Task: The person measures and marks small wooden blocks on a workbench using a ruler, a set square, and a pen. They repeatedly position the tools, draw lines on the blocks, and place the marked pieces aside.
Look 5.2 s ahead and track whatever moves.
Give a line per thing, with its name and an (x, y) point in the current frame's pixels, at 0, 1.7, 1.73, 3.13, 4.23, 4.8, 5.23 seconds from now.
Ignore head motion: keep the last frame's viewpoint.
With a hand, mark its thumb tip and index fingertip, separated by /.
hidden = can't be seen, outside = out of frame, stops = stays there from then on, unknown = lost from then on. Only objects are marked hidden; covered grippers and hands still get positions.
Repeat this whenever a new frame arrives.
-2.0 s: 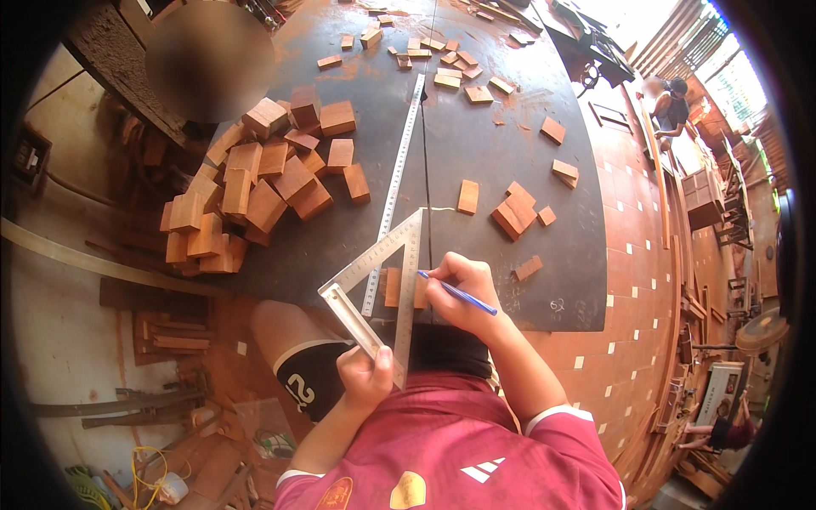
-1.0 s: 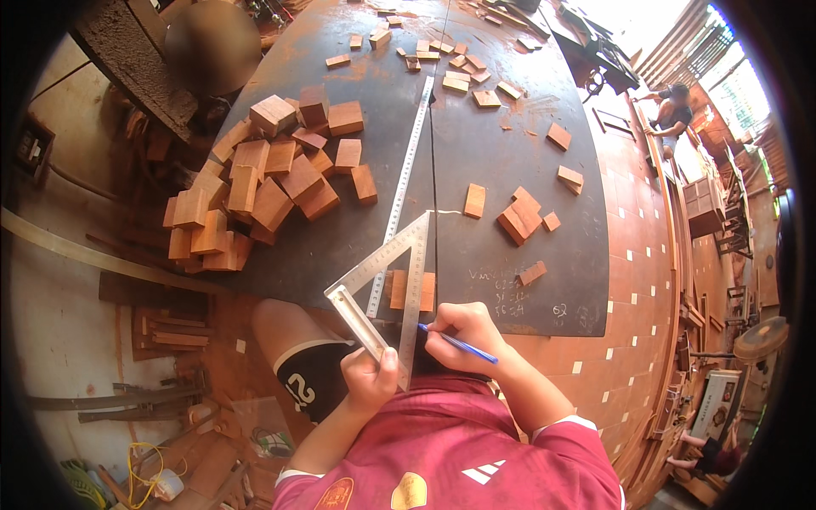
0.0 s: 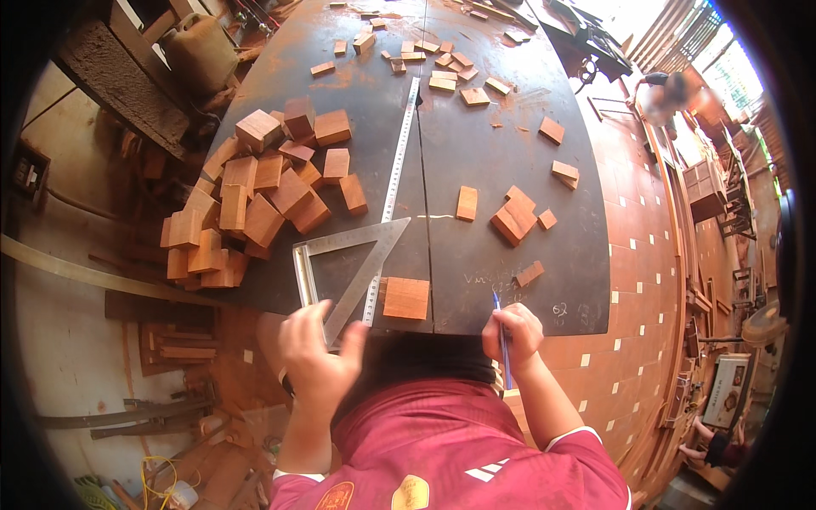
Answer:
metal triangular set square: (342, 272) (342, 277) (342, 277) (342, 277) (355, 288) stops
blue ballpoint pen: (504, 339) (501, 345) (500, 346) (498, 343) (488, 340) (444, 296) (443, 297)
reddish wooden block with cut corner: (405, 298) (419, 310) (419, 310) (408, 293) stops
left hand: (361, 324)/(327, 303) (430, 333)/(411, 285) (428, 332)/(409, 285) (287, 323)/(284, 322) (357, 335)/(366, 349) (363, 330)/(378, 341) (362, 333)/(375, 344)
right hand: (492, 314)/(498, 312) (493, 318)/(496, 317) (493, 318)/(496, 317) (492, 315)/(494, 313) (469, 317)/(474, 312) (403, 300)/(421, 295) (400, 302)/(427, 297)

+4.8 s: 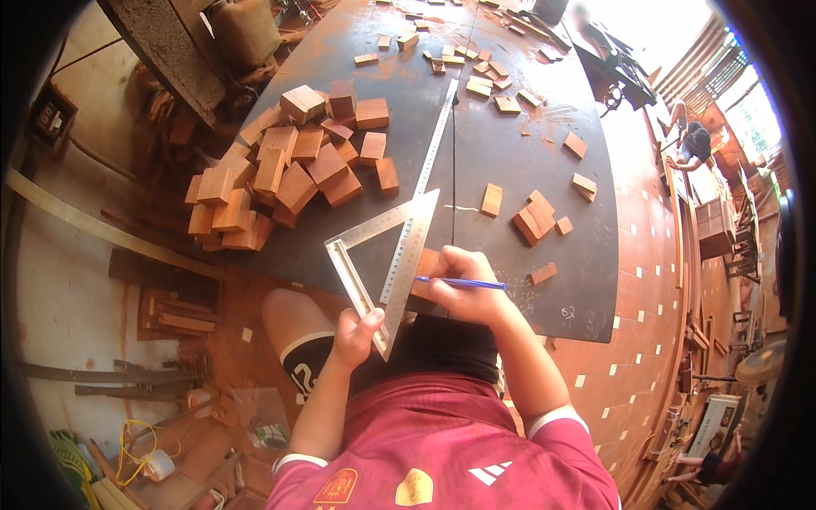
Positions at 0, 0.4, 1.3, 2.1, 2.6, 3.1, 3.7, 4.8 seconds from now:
metal triangular set square: (384, 264) (383, 262) (382, 261) (381, 263) (377, 266) (367, 276) (378, 272) (382, 275)
left hand: (380, 308)/(392, 322) (379, 310)/(389, 324) (380, 307)/(390, 322) (381, 308)/(392, 322) (377, 313)/(383, 331) (366, 330)/(369, 349) (380, 320)/(386, 345) (392, 326)/(390, 344)
right hand: (423, 282)/(441, 280) (420, 283)/(447, 282) (423, 284)/(443, 286) (425, 284)/(445, 288) (432, 280)/(445, 280) (426, 301)/(440, 259) (426, 292)/(438, 250) (432, 261)/(441, 261)

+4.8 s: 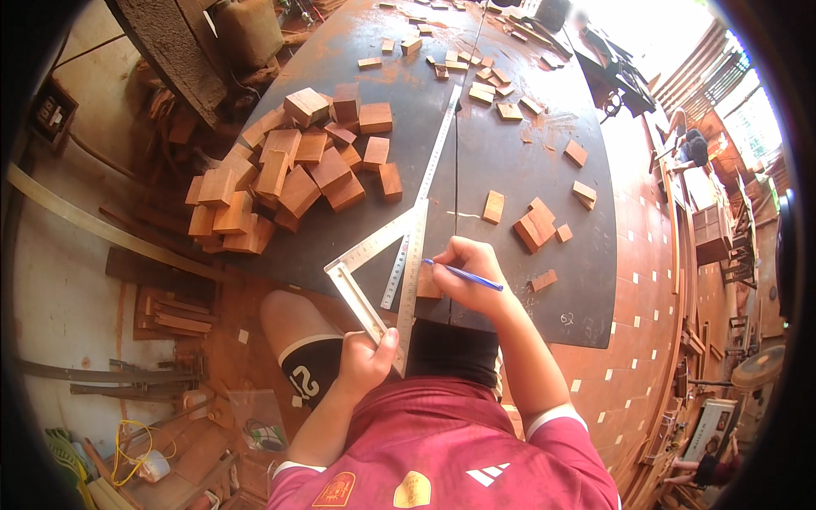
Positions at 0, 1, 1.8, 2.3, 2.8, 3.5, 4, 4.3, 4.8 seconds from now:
metal triangular set square: (385, 280) (385, 284) (385, 285) (386, 284) (365, 281) (365, 287) (377, 292) stops
blue ballpoint pen: (464, 274) (462, 278) (462, 288) (458, 318) (478, 308) (441, 288) (449, 295) (447, 294) (454, 293)
left hand: (393, 332)/(391, 349) (398, 332)/(395, 354) (398, 333)/(400, 350) (399, 333)/(397, 353) (371, 334)/(374, 357) (366, 340)/(368, 358) (382, 340)/(384, 362) stops
right hand: (434, 267)/(443, 267) (434, 268)/(440, 269) (431, 283)/(442, 284) (431, 314)/(442, 312) (446, 289)/(467, 277) (433, 310)/(427, 251) (436, 316)/(426, 261) (435, 315)/(426, 262) (432, 301)/(432, 261)

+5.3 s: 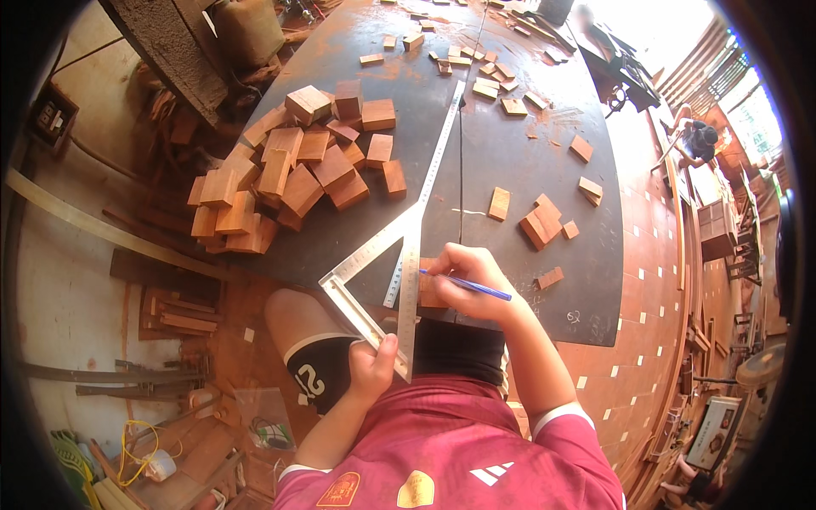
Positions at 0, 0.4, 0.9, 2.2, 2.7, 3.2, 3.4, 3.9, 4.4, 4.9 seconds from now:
metal triangular set square: (384, 287) (384, 288) (385, 288) (375, 292) (393, 293) (396, 295) (395, 294) (398, 294) (401, 295) (375, 284)
blue ballpoint pen: (467, 284) (465, 281) (464, 283) (457, 293) (486, 302) (490, 299) (485, 291) (482, 288) (478, 297) (513, 335)
left hand: (392, 332)/(398, 360) (391, 334)/(395, 360) (392, 335)/(395, 361) (383, 344)/(385, 366) (398, 348)/(394, 371) (400, 348)/(394, 369) (397, 346)/(390, 369) (399, 347)/(394, 369) (404, 347)/(398, 370) (373, 340)/(374, 362)
right hand: (436, 277)/(437, 275) (432, 282)/(444, 281) (429, 283)/(444, 283) (429, 307)/(447, 260) (460, 279)/(468, 265) (461, 282)/(461, 276) (460, 277)/(459, 274) (452, 273)/(459, 274) (448, 286)/(455, 288) (483, 313)/(488, 311)

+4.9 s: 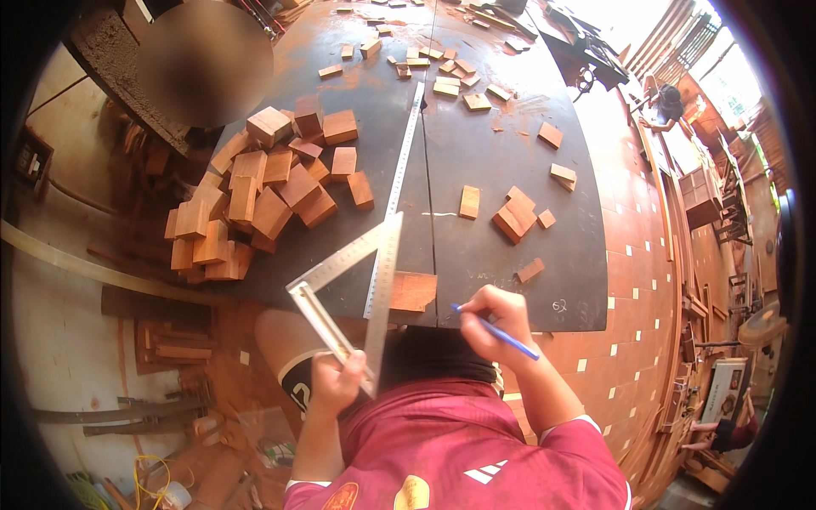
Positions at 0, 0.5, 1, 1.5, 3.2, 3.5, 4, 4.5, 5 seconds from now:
metal triangular set square: (354, 297) (338, 260) stops
reddish wooden block with cut corner: (412, 292) (412, 292) (412, 292) (390, 288) (240, 178) (219, 188) stops
left hand: (358, 353)/(363, 374) (313, 308)/(297, 328) (405, 321)/(382, 262) (388, 312)/(375, 249) (275, 175)/(244, 163) (299, 319)/(253, 307) (354, 369)/(297, 352) (345, 355)/(288, 341) (343, 355)/(287, 344)
right hand: (464, 314)/(468, 312) (504, 307)/(510, 306) (495, 307)/(503, 308) (494, 307)/(501, 307) (445, 279)/(453, 272) (400, 282)/(407, 274) (392, 279)/(397, 271) (392, 275)/(396, 267) (390, 273)/(393, 266)

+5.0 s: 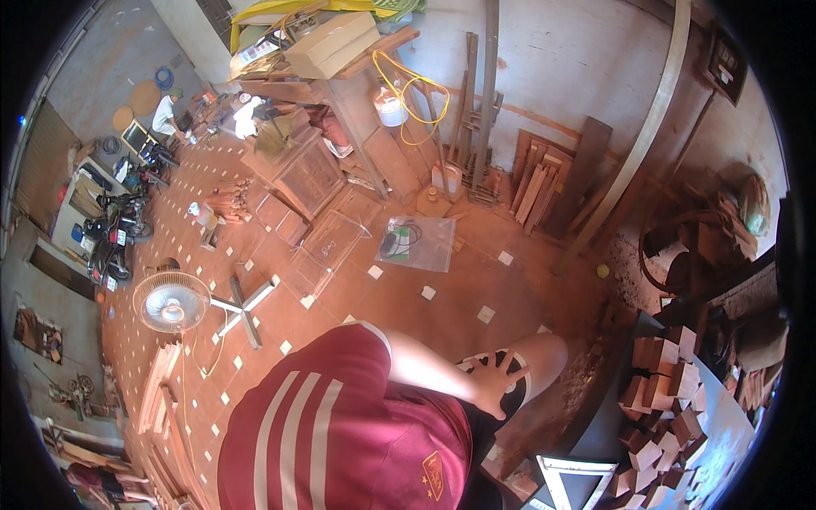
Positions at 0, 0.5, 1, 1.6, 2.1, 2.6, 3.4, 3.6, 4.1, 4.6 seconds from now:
left hand: (495, 417)/(529, 366) (496, 416)/(529, 368) (493, 413)/(527, 366) (496, 416)/(529, 367) (489, 406)/(505, 358) (518, 372)/(538, 338) (511, 366)/(526, 336) (519, 384)/(523, 368) (505, 490)/(506, 476) (526, 484)/(527, 477)
right hand: (544, 505)/(547, 507) (543, 505)/(547, 508) (541, 506)/(546, 508) (540, 509)/outside outside outside outside outside outside outside

